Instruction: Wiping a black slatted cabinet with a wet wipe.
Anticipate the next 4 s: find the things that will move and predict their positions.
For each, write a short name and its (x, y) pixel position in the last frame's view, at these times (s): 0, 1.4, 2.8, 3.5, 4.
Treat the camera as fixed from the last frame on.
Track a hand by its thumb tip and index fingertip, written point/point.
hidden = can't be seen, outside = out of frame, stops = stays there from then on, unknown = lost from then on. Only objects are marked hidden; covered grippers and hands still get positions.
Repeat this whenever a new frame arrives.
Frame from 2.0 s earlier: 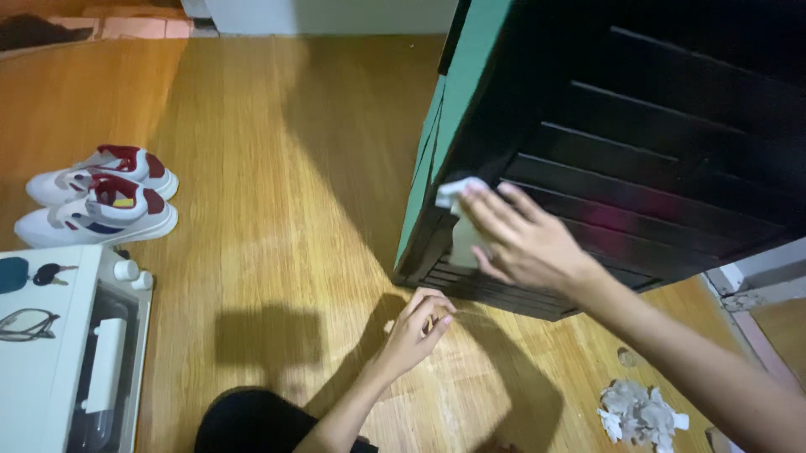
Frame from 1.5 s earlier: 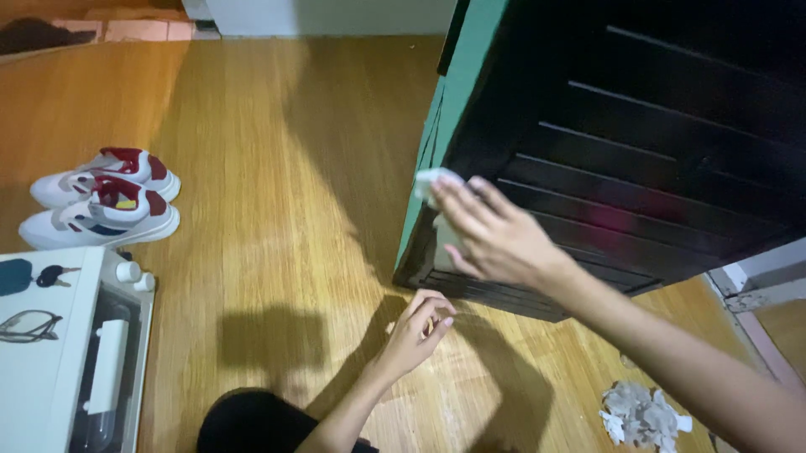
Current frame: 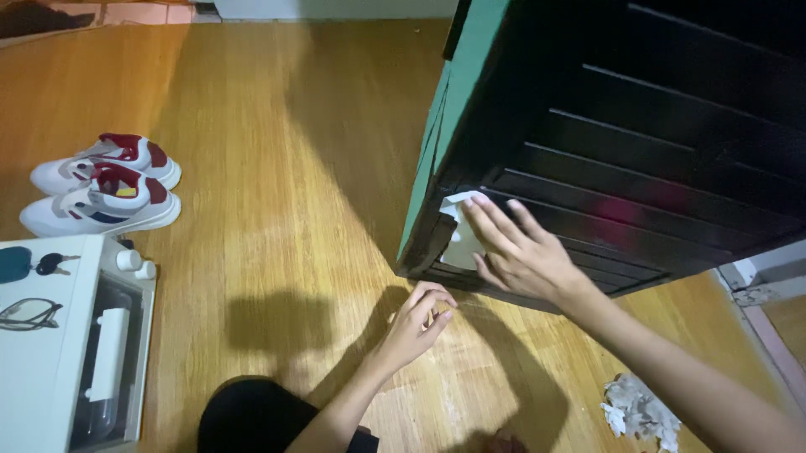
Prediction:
white wet wipe: (458, 211) (450, 221) (437, 207) (443, 206) (449, 204)
left hand: (451, 316)/(451, 305) (440, 188)/(434, 175) (432, 202)/(430, 189) (438, 211)/(447, 198) (445, 210)/(453, 198)
right hand: (476, 253)/(467, 210) (507, 405)/(511, 369) (487, 390)/(478, 372) (483, 390)/(476, 368) (480, 394)/(476, 369)

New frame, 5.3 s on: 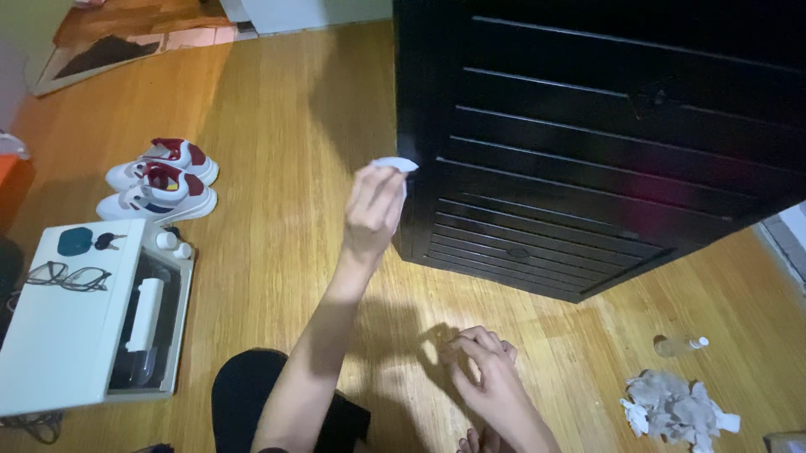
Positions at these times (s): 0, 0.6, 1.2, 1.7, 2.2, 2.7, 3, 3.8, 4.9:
white wet wipe: (398, 172) (390, 168) (401, 216) (409, 208) (410, 193) (415, 205) (408, 205) (407, 203) (408, 223)
left hand: (402, 180)/(401, 169) (386, 172)/(389, 158) (395, 216)/(399, 209) (410, 217)/(413, 202) (416, 207)/(419, 192) (417, 215)/(421, 202) (406, 213)/(407, 199) (406, 197)/(401, 191) (402, 213)/(400, 213)
right hand: (453, 371)/(447, 346) (454, 371)/(446, 347) (452, 370)/(450, 358) (444, 369)/(444, 359) (443, 369)/(443, 363) (438, 369)/(442, 363) (438, 369)/(442, 363) (437, 373)/(440, 369) (433, 366)/(438, 362)

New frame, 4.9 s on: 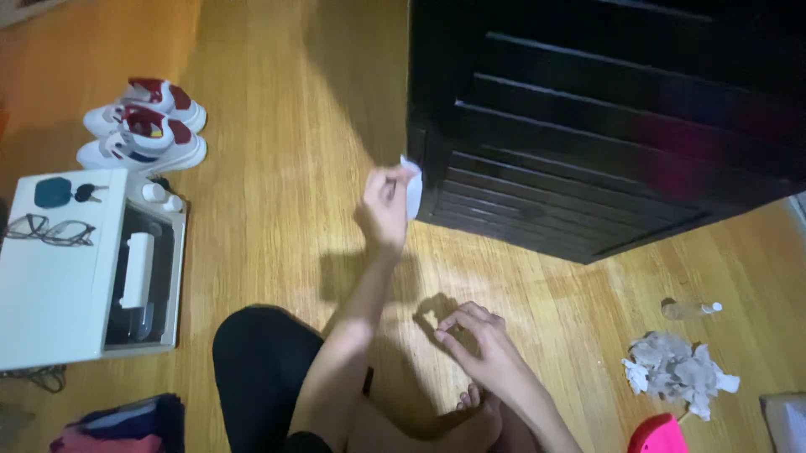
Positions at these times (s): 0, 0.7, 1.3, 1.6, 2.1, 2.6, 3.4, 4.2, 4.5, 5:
white wet wipe: (412, 186) (407, 232) (407, 233) (407, 229) (414, 173) (413, 181) (414, 235) (430, 243) (431, 230) (429, 244)
left hand: (405, 175)/(403, 175) (406, 217)/(402, 213) (406, 216)/(401, 217) (405, 215)/(403, 214) (410, 162)/(409, 157) (407, 169)/(410, 160) (404, 222)/(401, 220) (418, 227)/(412, 226) (422, 218)/(411, 215) (417, 226)/(403, 223)

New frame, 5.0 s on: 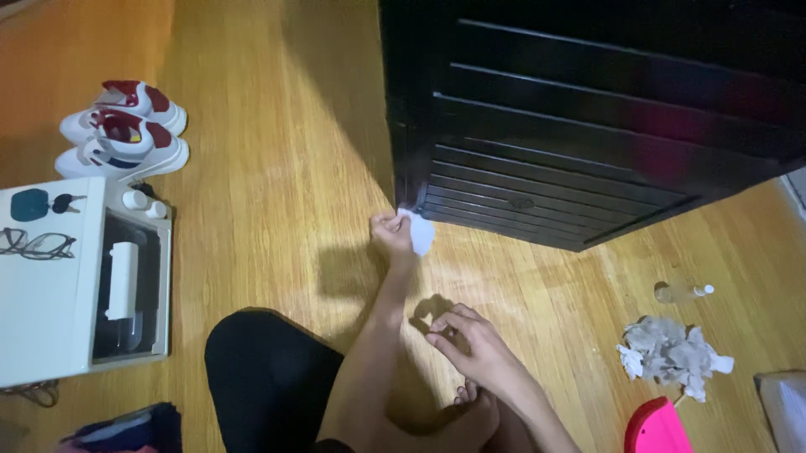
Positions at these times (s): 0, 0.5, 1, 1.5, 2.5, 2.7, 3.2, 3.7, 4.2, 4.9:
white wet wipe: (421, 233) (437, 236) (422, 228) (450, 233) (528, 262) (540, 269) (564, 251) (565, 252) (563, 252) (550, 254)
left hand: (407, 216)/(393, 214) (423, 220)/(415, 218) (403, 212)/(390, 211) (433, 220)/(416, 217) (519, 261)/(514, 239) (541, 267)/(544, 242) (549, 261)/(556, 239) (544, 259)/(552, 246) (535, 258)/(542, 241) (519, 266)/(530, 255)
right hand: (430, 337)/(436, 334) (433, 340)/(438, 334) (448, 340)/(453, 334) (467, 333)/(471, 325) (535, 272)/(538, 261) (545, 275)/(548, 271) (571, 256)/(577, 244) (580, 253)/(589, 231) (585, 250)/(590, 235) (567, 252)/(577, 236)

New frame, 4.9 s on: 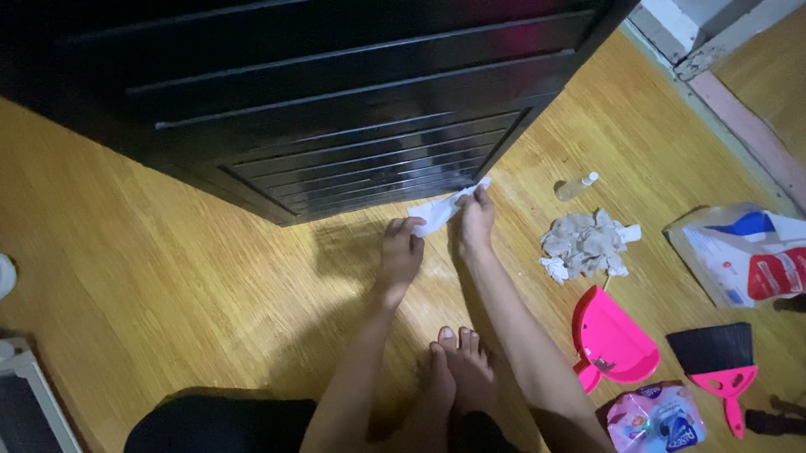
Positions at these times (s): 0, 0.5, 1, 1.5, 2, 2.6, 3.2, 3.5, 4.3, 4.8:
white wet wipe: (442, 210) (436, 211) (425, 207) (413, 209) (387, 210) (351, 215) (357, 220) (321, 223) (287, 232) (286, 235)
left hand: (417, 235)/(422, 221) (416, 236)/(420, 222) (409, 231)/(412, 220) (383, 235)/(389, 220) (363, 236)/(363, 219) (326, 244)/(328, 228) (343, 245)/(343, 227) (306, 251)/(306, 238) (276, 262)/(274, 250) (285, 267)/(283, 249)
right hand: (459, 200)/(462, 180) (452, 203)/(452, 194) (451, 192)/(445, 192) (435, 207)/(449, 179) (427, 204)/(431, 200) (415, 195)/(382, 190) (407, 197)/(381, 188) (375, 208)/(360, 202) (354, 224)/(325, 209) (341, 219)/(319, 210)

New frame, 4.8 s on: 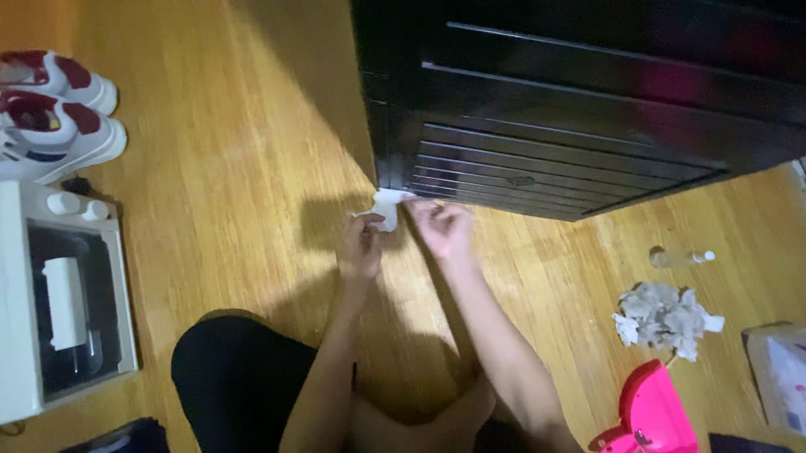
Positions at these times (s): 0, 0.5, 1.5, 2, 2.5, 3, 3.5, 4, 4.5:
white wet wipe: (387, 208) (528, 224) (383, 209) (383, 215) (382, 186) (404, 116) (397, 134) (392, 139) (402, 137)
left hand: (375, 238)/(381, 221) (496, 238)/(504, 229) (371, 221)/(371, 206) (379, 214)/(374, 198) (377, 185)/(370, 177) (401, 118)/(397, 108) (392, 113)/(394, 99) (384, 121)/(384, 118) (397, 131)/(399, 128)
right hand: (443, 212)/(421, 195) (609, 235)/(576, 216) (433, 201)/(408, 193) (413, 228)/(395, 202) (437, 249)/(424, 241) (444, 260)/(435, 255) (442, 264)/(433, 259) stops

